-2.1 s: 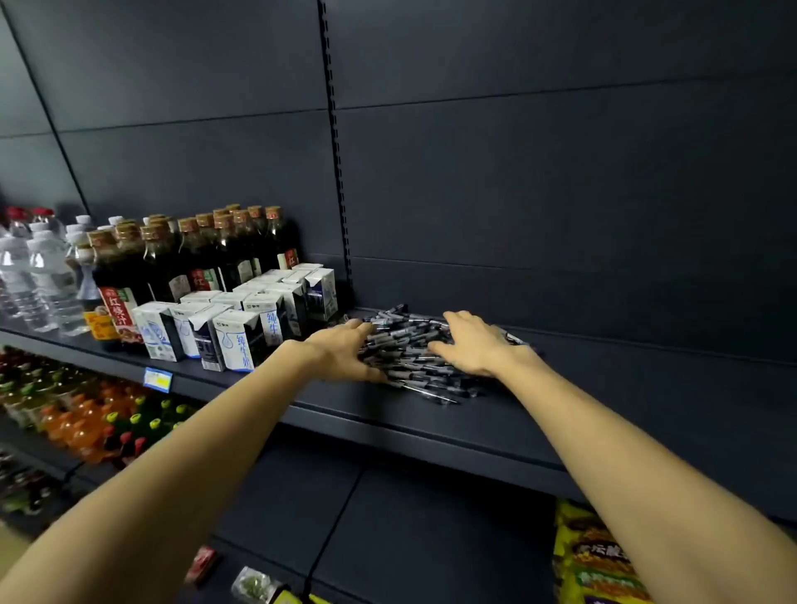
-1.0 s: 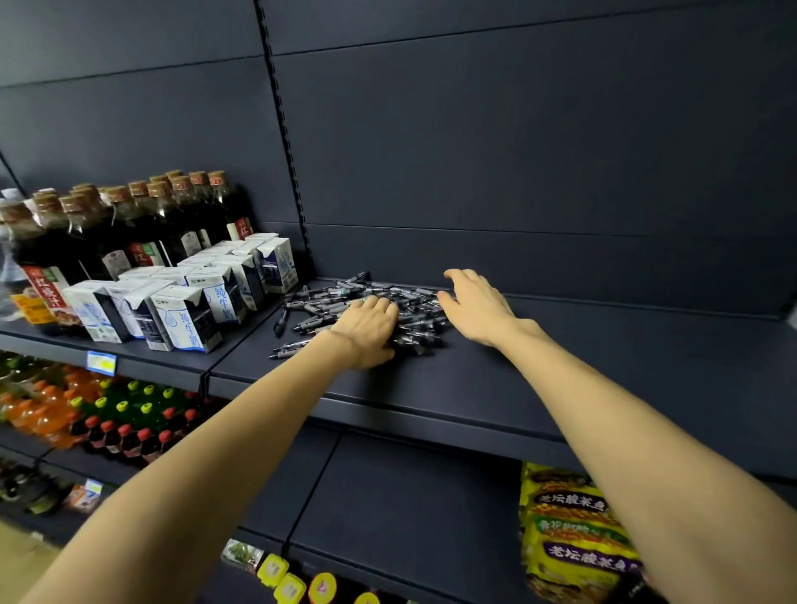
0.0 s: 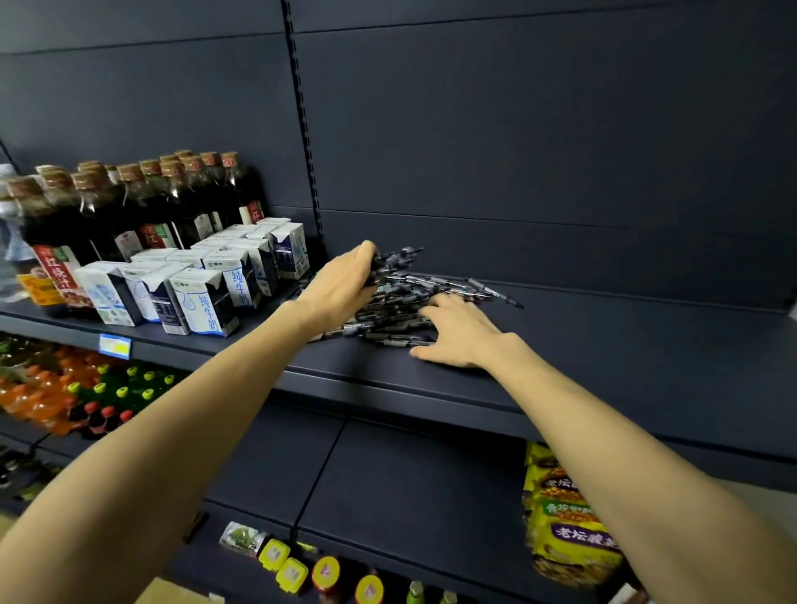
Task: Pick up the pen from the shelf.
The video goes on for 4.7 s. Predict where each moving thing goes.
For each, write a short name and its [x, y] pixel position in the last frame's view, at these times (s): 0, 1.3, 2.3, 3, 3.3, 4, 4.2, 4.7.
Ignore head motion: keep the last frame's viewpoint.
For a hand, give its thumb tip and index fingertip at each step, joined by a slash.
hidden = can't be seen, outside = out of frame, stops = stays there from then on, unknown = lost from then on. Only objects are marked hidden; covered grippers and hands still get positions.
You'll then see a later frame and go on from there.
bunch of black gel pens: [389, 262] [367, 275] [381, 289] [368, 279] [359, 279] [361, 281] [367, 268] [235, 275]
black and clear gel pen: hidden [438, 337] [453, 339] [414, 350] [418, 337] [426, 308] [428, 299] [310, 300]
black and clear gel pen: hidden hidden [415, 355] [385, 350] [396, 358] [425, 372] [429, 324] [320, 274]
left hand: [370, 286]/[366, 268] [359, 298]/[359, 284] [379, 308]/[376, 292] [369, 303]/[364, 284] [358, 305]/[354, 286] [366, 298]/[357, 284] [370, 277]/[351, 281] [256, 279]/[253, 302]
right hand: [411, 348]/[421, 310] [441, 303]/[458, 335] [456, 329]/[463, 329] [399, 333]/[418, 343] [394, 338]/[413, 342] [428, 345]/[426, 362] [423, 307]/[422, 336] [311, 301]/[311, 323]

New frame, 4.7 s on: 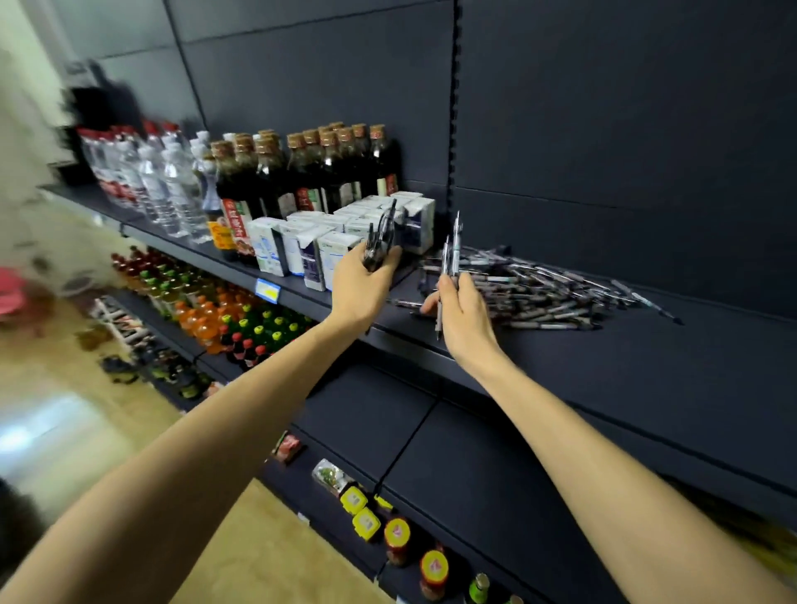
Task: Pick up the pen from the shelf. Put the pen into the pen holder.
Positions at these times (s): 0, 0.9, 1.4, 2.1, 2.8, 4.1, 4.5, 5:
bunch of black gel pens: [379, 242] [68, 258] [5, 216] outside outside [35, 135] [36, 128] [39, 111]
black and clear gel pen: [445, 276] [135, 258] [52, 218] [30, 195] [20, 163] [46, 121] [59, 110] [58, 104]
black and clear gel pen: [456, 252] [152, 247] [66, 211] [42, 194] [32, 164] [60, 121] [71, 101] [68, 95]
left hand: [397, 248]/[390, 270] [85, 250]/[87, 274] [26, 214]/[28, 229] outside/[1, 198] outside [45, 135]/[41, 141] [43, 128]/[43, 135] [46, 112]/[45, 119]
right hand: [445, 277]/[442, 299] [129, 266]/[138, 280] [57, 226]/[63, 239] [27, 197]/[30, 206] [21, 169]/[21, 176] [47, 128]/[52, 135] [61, 107]/[63, 112] [58, 101]/[62, 107]

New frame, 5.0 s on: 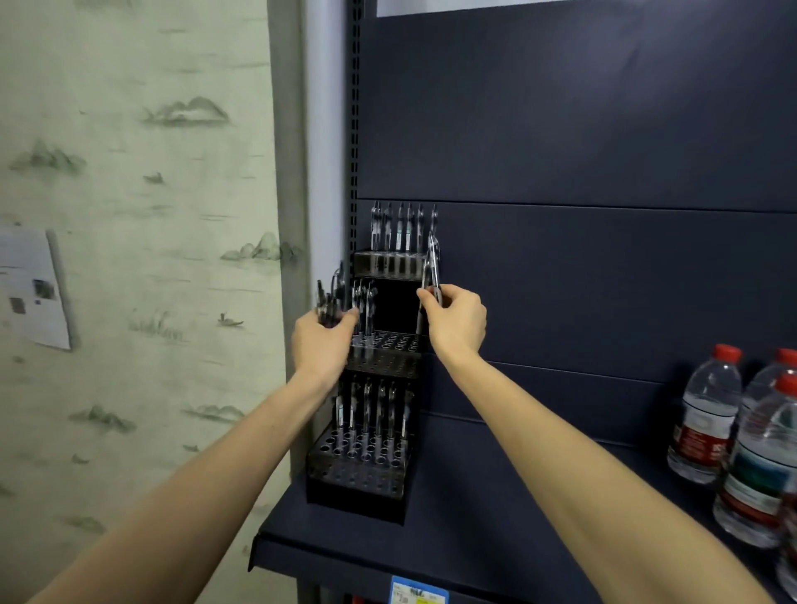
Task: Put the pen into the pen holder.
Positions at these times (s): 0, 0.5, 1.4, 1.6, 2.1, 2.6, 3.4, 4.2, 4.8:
bunch of black gel pens: [331, 305] [353, 299] [360, 282] [358, 282] [350, 293] [346, 307] [339, 330] [348, 354] [327, 358]
black and clear gel pen: [423, 294] [422, 303] [423, 311] [423, 311] [423, 311] hidden hidden hidden hidden
black and clear gel pen: [435, 271] [432, 281] [463, 258] [455, 255] [432, 288] [424, 299] [420, 314] [421, 306] [421, 306]
black and clear gel pen: hidden hidden hidden hidden hidden hidden hidden [374, 335] [427, 296]
left hand: [355, 307]/[345, 325] [376, 300]/[369, 314] [384, 287]/[376, 300] [382, 287]/[375, 300] [373, 298]/[365, 310] [366, 308]/[358, 322] [361, 330]/[352, 354] [379, 356]/[372, 377] [356, 355]/[351, 375]
right hand: [424, 285]/[422, 298] [421, 298]/[422, 310] [464, 275]/[447, 276] [449, 272]/[446, 265] [421, 295]/[427, 293] [417, 307]/[425, 302] [410, 331]/[420, 331] [381, 316]/[383, 331] [441, 258]/[432, 269]

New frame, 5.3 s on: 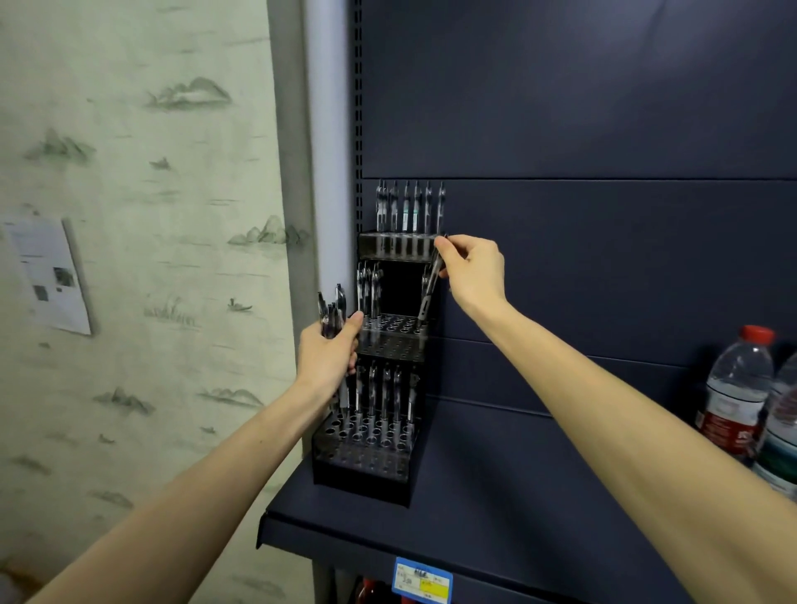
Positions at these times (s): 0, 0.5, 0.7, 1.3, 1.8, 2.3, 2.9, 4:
bunch of black gel pens: [333, 319] [339, 322] [339, 321] [326, 324] [342, 329] [354, 339] [334, 337] [329, 328]
black and clear gel pen: [431, 284] [428, 289] [427, 289] [422, 305] [422, 304] [423, 292] [423, 292] hidden
black and clear gel pen: hidden hidden hidden hidden hidden [366, 333] [436, 287] [419, 305]
left hand: [360, 314]/[351, 333] [365, 317]/[356, 336] [366, 316]/[358, 335] [353, 320]/[347, 339] [373, 325]/[365, 345] [390, 340]/[378, 361] [360, 322]/[354, 348] [343, 304]/[345, 348]
right hand: [443, 237]/[438, 257] [435, 246]/[434, 273] [432, 248]/[429, 261] [425, 277]/[421, 284] [428, 281]/[420, 289] [366, 316]/[370, 323] [447, 252]/[449, 260] [415, 290]/[425, 306]

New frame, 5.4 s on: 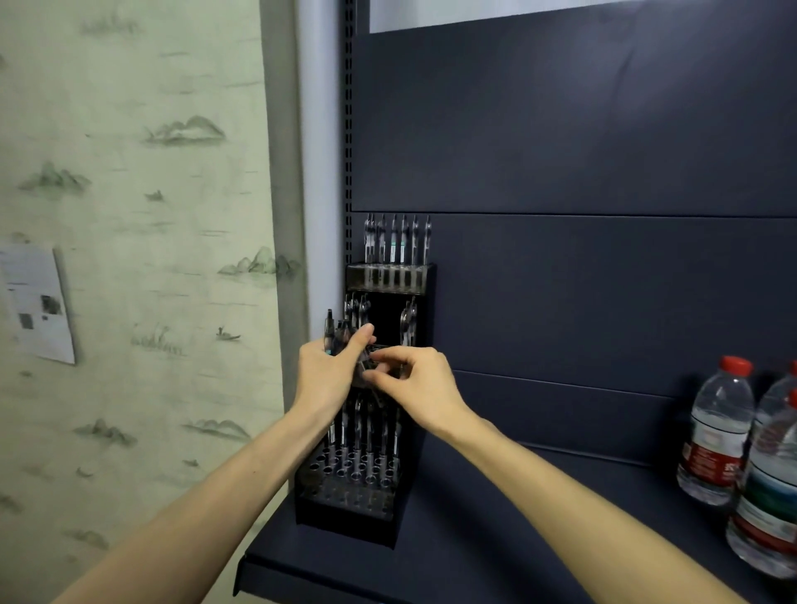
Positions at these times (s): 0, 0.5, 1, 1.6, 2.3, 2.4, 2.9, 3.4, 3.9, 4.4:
bunch of black gel pens: [336, 339] [337, 326] [342, 277] [374, 233] [366, 245] [363, 245] [359, 246] [358, 252] [359, 262] [372, 263]
black and clear gel pen: [369, 369] [376, 328] [450, 222] [438, 218] [437, 217] [436, 218] [429, 224] [427, 235] [426, 239] [428, 232]
left hand: [371, 326]/[371, 341] [369, 307]/[373, 332] [371, 266]/[359, 289] [382, 233]/[385, 235] [375, 242]/[367, 239] [372, 243]/[364, 240] [370, 243]/[366, 241] [372, 245]/[374, 255] [374, 256]/[376, 258] [388, 238]/[392, 239]
right hand: [367, 369]/[368, 357] [382, 340]/[385, 339] [448, 217]/[450, 222] [435, 216]/[438, 219] [429, 218]/[437, 220] [429, 218]/[436, 221] [427, 229]/[430, 234] [423, 242]/[428, 247] [419, 254]/[428, 257] [414, 247]/[412, 260]

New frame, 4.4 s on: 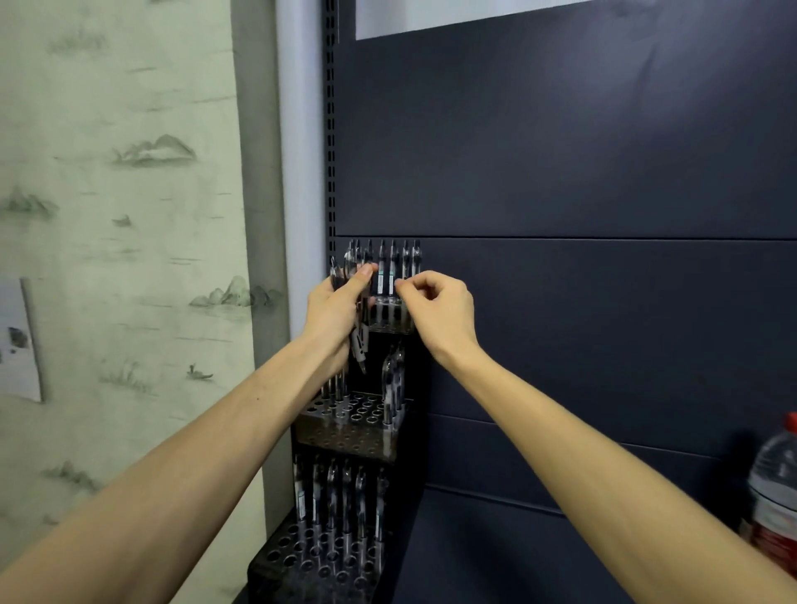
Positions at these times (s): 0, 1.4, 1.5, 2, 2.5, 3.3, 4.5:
bunch of black gel pens: [351, 299] [353, 255] [347, 254] [336, 285] [335, 277] [331, 276] hidden
black and clear gel pen: hidden [424, 238] [421, 243] [418, 266] [412, 265] [421, 252] hidden
black and clear gel pen: hidden hidden hidden hidden hidden [369, 273] [416, 253]
left hand: [369, 269]/[375, 269] [354, 260]/[357, 269] [348, 262]/[354, 269] [339, 269]/[349, 277] [335, 275]/[341, 280] [370, 270]/[364, 272] [297, 269]/[316, 292]
right hand: [399, 280]/[398, 295] [414, 243]/[423, 247] [412, 248]/[421, 253] [408, 277]/[419, 283] [403, 281]/[417, 289] [365, 296]/[371, 291] [412, 273]/[416, 271]

